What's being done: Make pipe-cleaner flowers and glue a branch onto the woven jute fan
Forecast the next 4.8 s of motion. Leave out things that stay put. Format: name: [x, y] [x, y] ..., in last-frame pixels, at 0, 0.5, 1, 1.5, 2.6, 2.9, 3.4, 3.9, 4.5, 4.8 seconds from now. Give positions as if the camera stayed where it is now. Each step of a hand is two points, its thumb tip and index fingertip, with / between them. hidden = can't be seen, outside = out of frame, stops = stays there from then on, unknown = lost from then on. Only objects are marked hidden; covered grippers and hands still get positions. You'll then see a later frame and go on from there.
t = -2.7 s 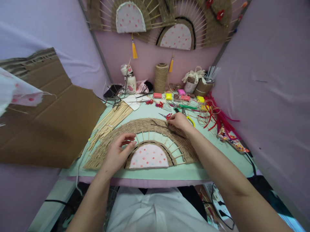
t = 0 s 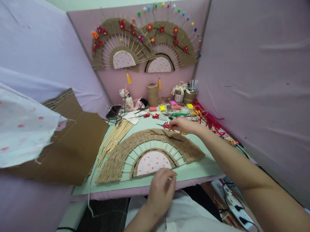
left hand: [173, 178]/[177, 177] [164, 156]/[163, 148] [160, 156]/[160, 154] [160, 162]/[162, 158] [160, 164]/[164, 162] [155, 158]/[159, 155] [155, 134]/[156, 136] [156, 135]/[156, 136] [155, 137]/[153, 138] [151, 159]/[150, 159]
right hand: [173, 129]/[170, 131] [166, 153]/[163, 153] [165, 155]/[164, 157] [160, 133]/[159, 135] [161, 134]/[159, 135] [169, 131]/[168, 132] [181, 135]/[180, 136] [185, 136]/[184, 137] [219, 130]/[217, 130] [229, 142]/[225, 142]

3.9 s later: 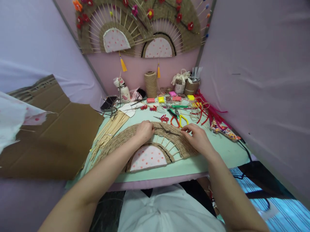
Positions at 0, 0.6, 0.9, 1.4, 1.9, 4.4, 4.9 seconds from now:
floral-patterned hot glue gun: [225, 131] [225, 131] [225, 131] [223, 130] [248, 137] hidden hidden
left hand: [152, 129]/[152, 130] [149, 132]/[148, 133] [144, 156]/[143, 156] [150, 169]/[150, 170] [150, 170]/[151, 170] [147, 110]/[148, 110] [134, 116]/[135, 115]
right hand: [183, 131]/[182, 132] [221, 125]/[219, 125] [231, 138]/[226, 137] [223, 134]/[224, 130] [242, 137]/[233, 139] unknown

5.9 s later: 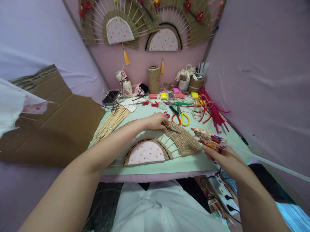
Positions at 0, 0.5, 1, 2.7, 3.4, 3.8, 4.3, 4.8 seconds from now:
floral-patterned hot glue gun: [211, 139] [209, 140] [210, 139] [187, 122] [184, 123] [183, 124] [181, 125] [180, 128]
dark forked branch: [172, 129] [173, 129] [173, 126] [166, 120] [165, 119] [164, 119] [164, 118] [162, 116]
left hand: [166, 130]/[168, 127] [166, 128]/[167, 127] [167, 126]/[168, 126] [167, 120]/[164, 122] [167, 120]/[165, 122] [165, 119]/[163, 121] [164, 117]/[162, 119] [162, 116]/[161, 118]
right hand: [203, 147]/[200, 145] [202, 146]/[200, 147] [203, 146]/[201, 148] [180, 127]/[177, 130] [178, 127]/[174, 125] [177, 129]/[173, 126] [175, 130]/[171, 127] [174, 133]/[170, 129]

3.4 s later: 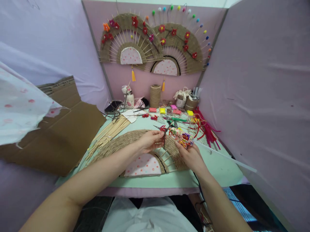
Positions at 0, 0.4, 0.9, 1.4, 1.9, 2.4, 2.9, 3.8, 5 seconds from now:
floral-patterned hot glue gun: [182, 137] [180, 138] [178, 140] [178, 142] [176, 144] [175, 145] [212, 148] [217, 152] [212, 152]
dark forked branch: [165, 133] [164, 132] [164, 131] [162, 130] [161, 129] [160, 129] [165, 131] [172, 142] [170, 142]
left hand: [166, 133]/[164, 135] [165, 132]/[162, 134] [164, 131]/[162, 133] [162, 129]/[161, 131] [162, 127]/[160, 130] [161, 126]/[159, 130] [165, 132]/[164, 130] [169, 141]/[169, 141] [164, 141]/[168, 142]
right hand: [176, 141]/[173, 139] [175, 142]/[171, 140] [173, 144]/[169, 140] [172, 146]/[169, 142] [171, 148]/[168, 144] [171, 149]/[168, 146] [204, 152]/[206, 162] [206, 154]/[211, 167] [202, 156]/[207, 168]

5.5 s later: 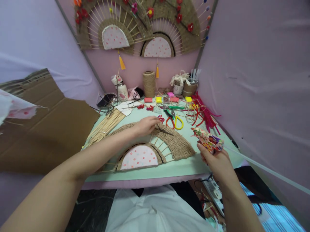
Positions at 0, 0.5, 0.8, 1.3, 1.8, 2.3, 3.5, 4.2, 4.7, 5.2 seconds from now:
floral-patterned hot glue gun: [209, 140] [206, 140] [203, 141] [187, 135] [171, 132] [170, 132] [182, 132] [188, 134] stops
dark forked branch: [165, 131] [164, 131] [165, 132] [164, 131] [160, 127] [158, 127] [165, 132] stops
left hand: [154, 124]/[161, 123] [155, 127]/[160, 125] [156, 131]/[161, 129] [155, 125]/[159, 120] [150, 124]/[157, 117] [148, 125]/[156, 119] [155, 134]/[166, 130] [141, 119]/[144, 117] [146, 127]/[146, 129] [147, 130]/[146, 131]
right hand: [199, 145]/[203, 155] [196, 145]/[202, 157] [195, 145]/[193, 148] [182, 139]/[180, 131] [171, 137]/[168, 129] [170, 138]/[168, 129] [176, 136]/[176, 130] [181, 138]/[180, 132] [181, 139]/[180, 134] [180, 140]/[179, 136]

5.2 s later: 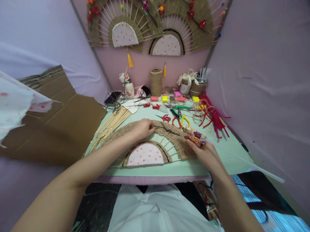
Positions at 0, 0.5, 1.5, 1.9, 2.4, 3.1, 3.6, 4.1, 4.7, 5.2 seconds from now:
floral-patterned hot glue gun: [195, 135] [195, 137] [193, 138] [195, 139] [192, 138] [190, 137] [184, 136] [181, 136] stops
thin dark twig: [157, 128] [138, 122] [146, 120] [148, 118] [150, 120] [156, 119] [161, 132] stops
left hand: [153, 128]/[152, 130] [137, 123]/[137, 125] [142, 120]/[145, 120] [145, 117]/[147, 117] [147, 122]/[149, 122] [154, 126]/[153, 126] [159, 140]/[156, 141] [159, 140]/[157, 141] [159, 141]/[157, 140] [155, 139]/[156, 138]
right hand: [187, 140]/[186, 136] [188, 141]/[187, 137] [186, 142]/[185, 137] [188, 142]/[187, 138] [185, 142]/[184, 137] [183, 141]/[181, 137] [176, 141]/[176, 149] [174, 142]/[177, 153] [174, 142]/[180, 155] [174, 144]/[177, 155]

